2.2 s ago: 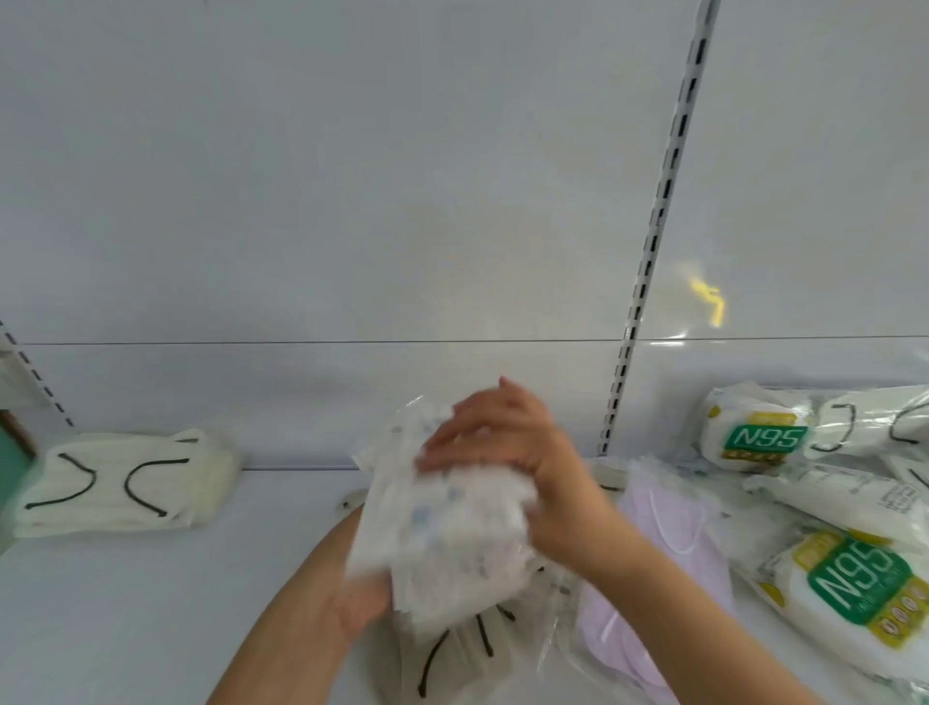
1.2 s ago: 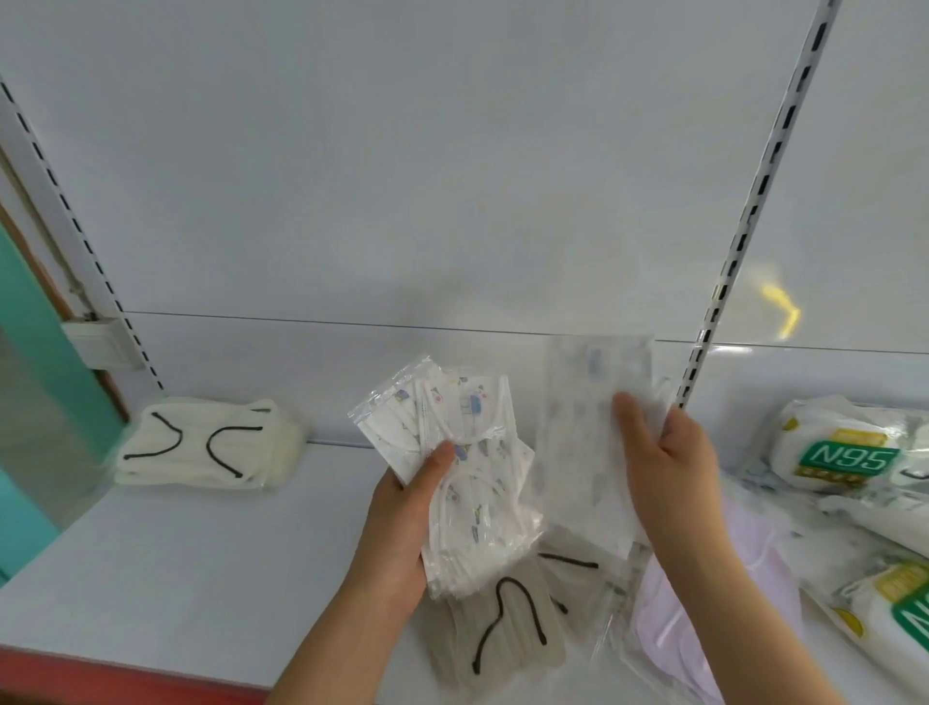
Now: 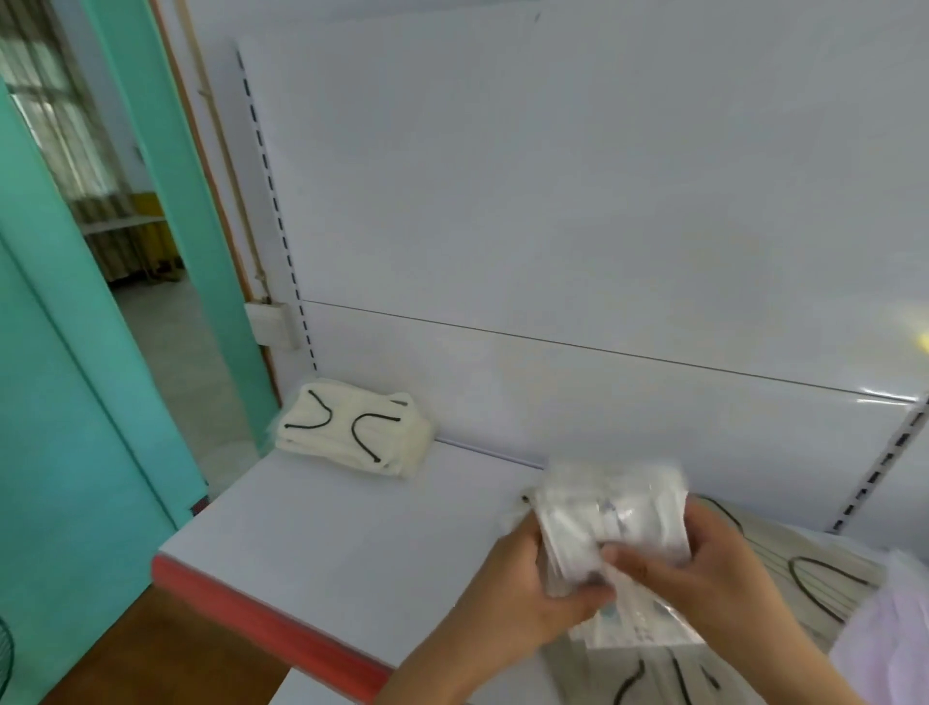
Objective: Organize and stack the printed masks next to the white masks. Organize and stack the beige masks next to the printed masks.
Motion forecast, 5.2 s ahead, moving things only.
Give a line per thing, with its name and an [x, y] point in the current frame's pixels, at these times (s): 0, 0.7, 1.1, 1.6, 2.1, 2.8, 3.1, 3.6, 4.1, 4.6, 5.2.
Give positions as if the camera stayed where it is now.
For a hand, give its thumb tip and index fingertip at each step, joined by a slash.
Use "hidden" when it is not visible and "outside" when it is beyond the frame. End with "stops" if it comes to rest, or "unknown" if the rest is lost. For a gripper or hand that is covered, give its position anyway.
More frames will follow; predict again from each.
stack of printed masks: [615, 545] [413, 478] [434, 474] [453, 486] stops
stack of beige masks: [653, 676] [653, 676] [653, 676] [653, 676] [673, 610] [740, 602] [736, 598] [714, 565] [497, 520] [489, 528] [637, 515]
left hand: [606, 582]/[592, 508] [369, 474]/[372, 469] [332, 403]/[334, 398] [444, 495]/[450, 473] [601, 565]/[585, 527] [686, 560]/[661, 525] [654, 512]/[651, 520] [713, 586]/[691, 552] [495, 512]/[493, 483] [488, 511]/[490, 484] [566, 469]/[617, 495]
right hand: [597, 558]/[611, 505] [430, 455]/[424, 451] [436, 444]/[475, 459] [564, 470]/[608, 437] [692, 566]/[704, 562] [763, 569]/[760, 549] [774, 555]/[764, 540] [740, 529]/[735, 493] [598, 563]/[647, 509] [665, 472]/[678, 467] [633, 457]/[655, 426]

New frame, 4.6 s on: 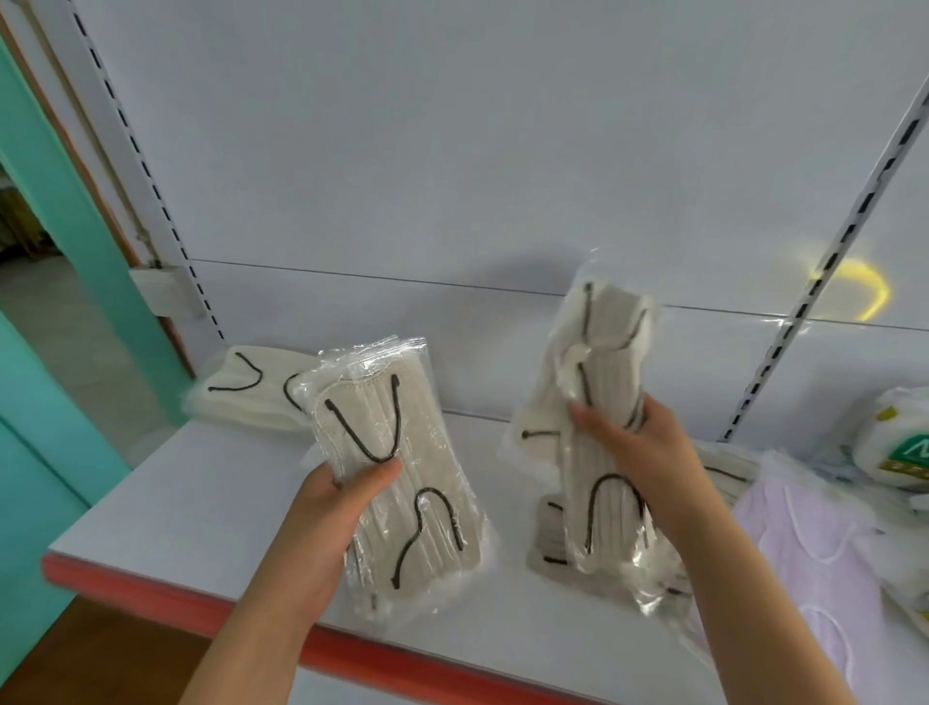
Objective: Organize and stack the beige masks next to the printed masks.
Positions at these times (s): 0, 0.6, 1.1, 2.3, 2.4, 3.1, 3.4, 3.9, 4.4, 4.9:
stack of beige masks: [395, 477] [537, 446] [572, 409] [503, 471] [501, 481] [503, 469] [573, 488] [545, 450] [576, 453] [514, 450]
left hand: [402, 461]/[404, 434] [475, 411]/[527, 430] [534, 470]/[530, 472] [527, 494]/[513, 455] [528, 491]/[508, 458] [526, 466]/[521, 456] [572, 452]/[584, 451] [550, 433]/[563, 416] [574, 505]/[545, 415] [547, 470]/[517, 436]
right hand: [571, 403]/[585, 397] [540, 392]/[561, 361] [630, 328]/[605, 320] [641, 554]/[702, 460] [671, 554]/[748, 459] [710, 399]/[702, 407] [572, 433]/[589, 430] [586, 420]/[612, 392] [574, 460]/[614, 361] [686, 517]/[724, 455]

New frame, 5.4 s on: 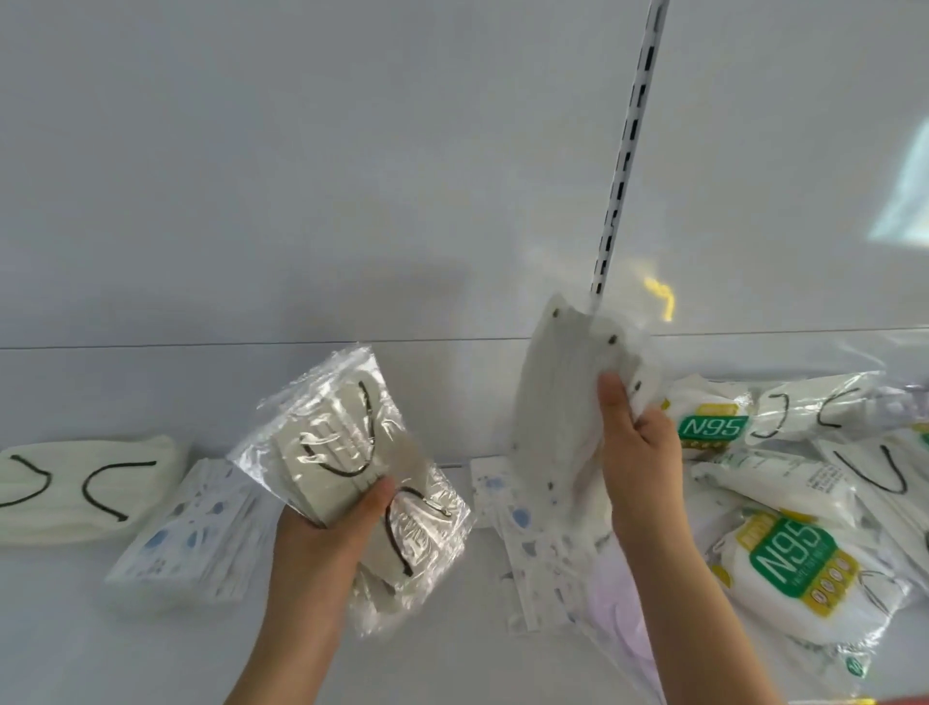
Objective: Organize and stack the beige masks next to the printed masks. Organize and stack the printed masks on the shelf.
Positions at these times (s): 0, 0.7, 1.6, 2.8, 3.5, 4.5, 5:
stack of printed masks: [196, 535] [196, 535] [196, 535] [196, 535] [205, 520] [226, 514] [229, 523]
stack of beige masks: [363, 487] [415, 508] [422, 526] [323, 526] [287, 534] [323, 535] [351, 543]
left hand: [395, 486]/[377, 462] [440, 511]/[429, 477] [443, 575]/[424, 506] [353, 568]/[344, 541] [202, 555]/[173, 527] [245, 577]/[198, 508] [455, 559]/[463, 521]
right hand: [604, 372]/[604, 436] [469, 449]/[469, 421] [434, 545]/[444, 458] [337, 472]/[348, 453] [297, 516]/[370, 464] [334, 506]/[363, 504] [516, 519]/[518, 433]

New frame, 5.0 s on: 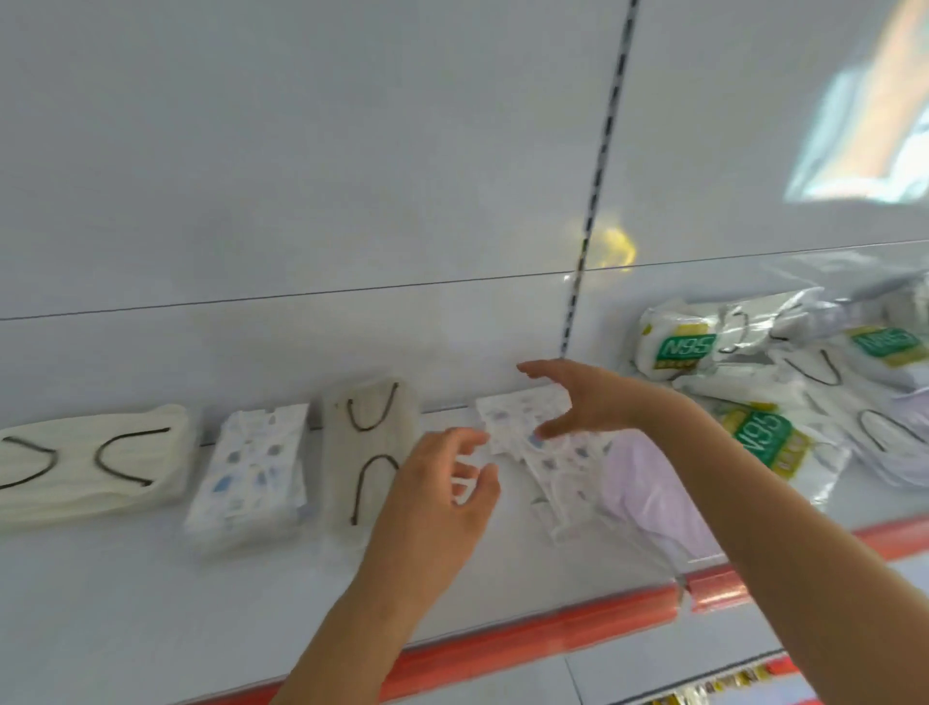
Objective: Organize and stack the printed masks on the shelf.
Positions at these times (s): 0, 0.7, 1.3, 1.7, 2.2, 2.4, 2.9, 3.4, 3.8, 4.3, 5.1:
stack of printed masks: [549, 451] [565, 358] [542, 408] [487, 444] [520, 412] [472, 439] [428, 400] [485, 415] [519, 421] [508, 426] [535, 443]
bunch of purple masks: [653, 494] [653, 494] [653, 494] [653, 494] [653, 494] [653, 494] [653, 494] [686, 496] [780, 472] [847, 439] [847, 439]
left hand: [493, 464]/[494, 433] [564, 393]/[515, 385] [520, 377]/[528, 380] [481, 421]/[487, 409] [557, 389]/[527, 389] [494, 424]/[467, 395] [450, 386]/[430, 359] [503, 406]/[486, 385] [533, 413]/[528, 394] [516, 418]/[515, 402] [536, 425]/[530, 415]
right hand: [530, 437]/[520, 365] [575, 353]/[564, 352] [547, 407]/[562, 401] [541, 445]/[520, 397] [561, 432]/[538, 411] [576, 447]/[534, 411] [559, 349]/[566, 355] [600, 440]/[583, 439] [689, 445]/[710, 464] [590, 447]/[629, 407] [573, 510]/[549, 439]

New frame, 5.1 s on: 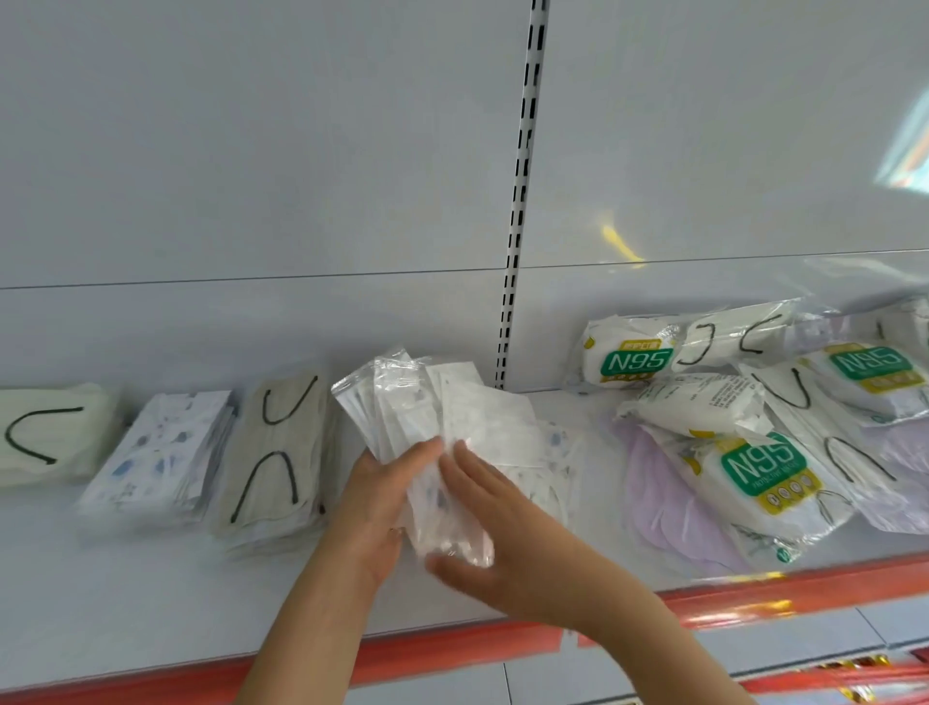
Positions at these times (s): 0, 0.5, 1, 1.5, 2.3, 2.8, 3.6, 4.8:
stack of printed masks: [436, 451] [439, 450] [422, 438] [416, 443] [412, 424] [454, 423] [521, 436] outside
left hand: [434, 433]/[439, 420] [447, 439]/[442, 420] [421, 427]/[408, 407] [424, 438]/[424, 417] [412, 420]/[399, 391] [470, 430]/[462, 393] [515, 493]/[489, 432] outside
right hand: [443, 530]/[441, 450] [516, 410]/[534, 390] [529, 358]/[561, 392] [490, 407]/[484, 420] [550, 481]/[556, 490] [512, 431]/[527, 367] [503, 448]/[499, 395] [119, 434]/[163, 422]

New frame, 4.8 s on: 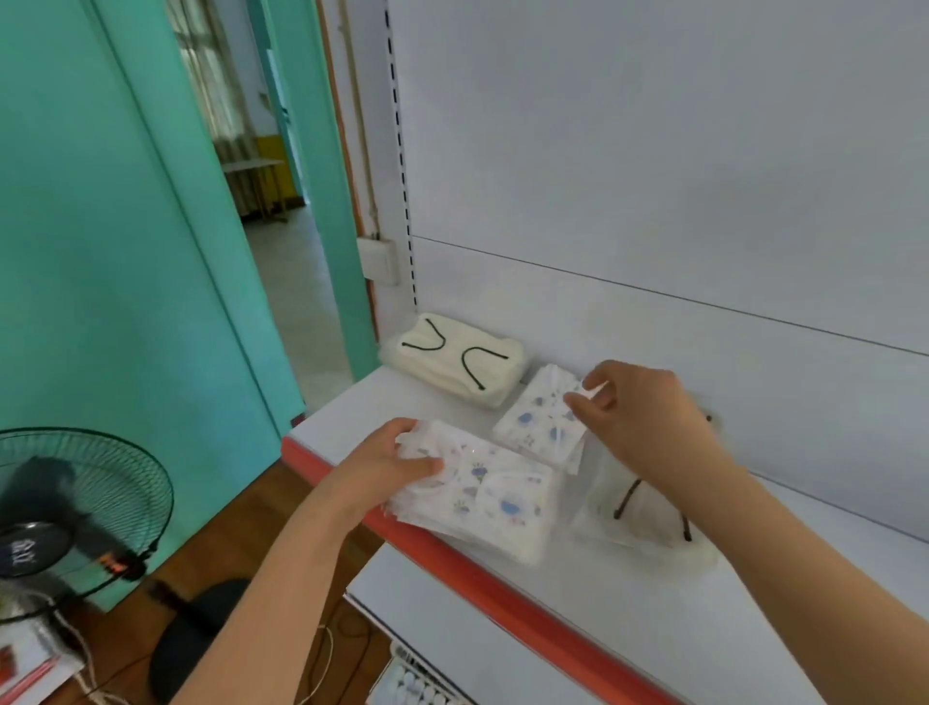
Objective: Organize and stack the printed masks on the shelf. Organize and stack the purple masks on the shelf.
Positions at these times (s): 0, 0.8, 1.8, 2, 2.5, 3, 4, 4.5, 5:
stack of printed masks: [546, 416] [544, 411] [606, 433] [581, 419] [584, 404] stops
stack of beige masks: [650, 509] [650, 509] [650, 509] [650, 509] [650, 509] [696, 506] [812, 554] stops
stack of printed masks: [476, 491] [509, 499] [484, 483] [511, 483] [547, 459] stops
left hand: [448, 461]/[431, 423] [473, 462]/[466, 422] [452, 448]/[450, 414] [477, 447]/[475, 413] [517, 418]/[480, 377] [686, 550]/[676, 438] outside outside outside
right hand: [564, 400]/[589, 404] [534, 413]/[566, 414] [606, 446]/[589, 437] [580, 424]/[584, 415] [608, 448]/[639, 400] [704, 475]/[728, 480] outside outside outside

